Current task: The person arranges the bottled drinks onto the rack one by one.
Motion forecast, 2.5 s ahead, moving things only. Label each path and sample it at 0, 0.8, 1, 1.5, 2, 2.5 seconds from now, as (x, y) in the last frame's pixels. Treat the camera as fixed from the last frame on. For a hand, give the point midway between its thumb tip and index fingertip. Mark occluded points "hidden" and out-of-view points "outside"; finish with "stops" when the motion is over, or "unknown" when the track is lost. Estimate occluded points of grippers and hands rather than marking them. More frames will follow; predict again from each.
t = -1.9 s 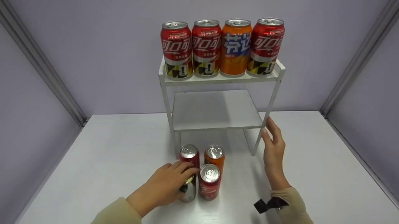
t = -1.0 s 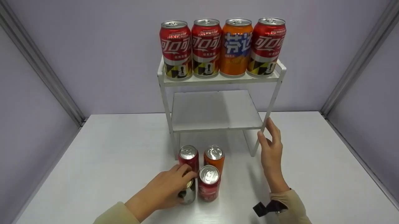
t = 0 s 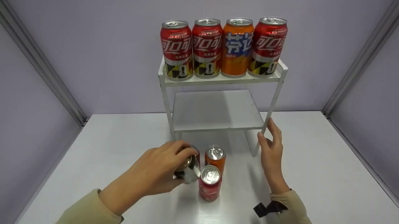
green and gold kvass can: (188, 169) (193, 123) (192, 116) (189, 111) stops
left hand: (192, 165) (197, 120) (198, 114) (197, 103) (195, 99) (193, 102)

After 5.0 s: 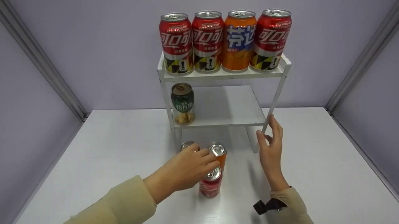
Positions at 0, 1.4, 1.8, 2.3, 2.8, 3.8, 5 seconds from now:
red Coca-Cola can: (211, 181) (211, 181) (211, 180) (215, 181) (211, 183) (213, 126) (209, 107)
left hand: (207, 165) (221, 175) (220, 177) (224, 184) (217, 184) (216, 128) (215, 102)

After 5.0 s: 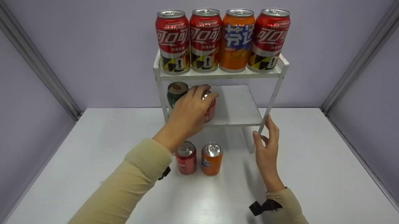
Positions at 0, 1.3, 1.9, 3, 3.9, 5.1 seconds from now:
left hand: (212, 102) (213, 93) (214, 93) (210, 94) (210, 96) (214, 87)

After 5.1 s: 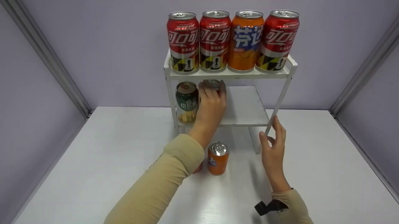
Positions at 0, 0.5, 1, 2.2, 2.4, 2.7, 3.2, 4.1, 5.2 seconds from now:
orange Fanta can: (218, 158) (218, 158) (218, 158) (218, 158) (218, 158) (218, 157) (217, 157) (219, 159) (227, 155)
left hand: (222, 88) (219, 96) (224, 108) (232, 150) (231, 152) (229, 150) (227, 152) (229, 154) (236, 153)

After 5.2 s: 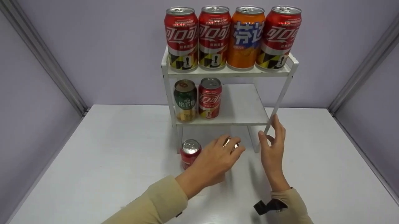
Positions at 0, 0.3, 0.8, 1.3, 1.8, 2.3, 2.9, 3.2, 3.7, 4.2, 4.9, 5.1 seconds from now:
orange Fanta can: (226, 155) (229, 139) (234, 121) (233, 109) (233, 104) (235, 102) stops
left hand: (235, 152) (236, 138) (240, 118) (239, 107) (247, 96) (244, 92) (239, 93) (239, 93) (241, 95) (235, 92) (240, 93) (240, 94)

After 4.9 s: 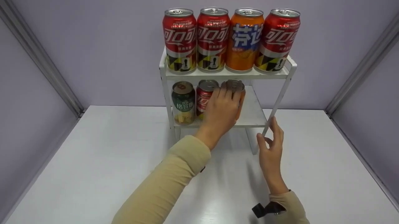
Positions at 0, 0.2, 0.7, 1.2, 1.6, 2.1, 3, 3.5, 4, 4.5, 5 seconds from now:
left hand: (239, 95) (238, 96) (236, 96) (242, 95) (243, 95) (244, 90) (243, 98) (235, 120) (213, 145) (198, 152) (196, 153)

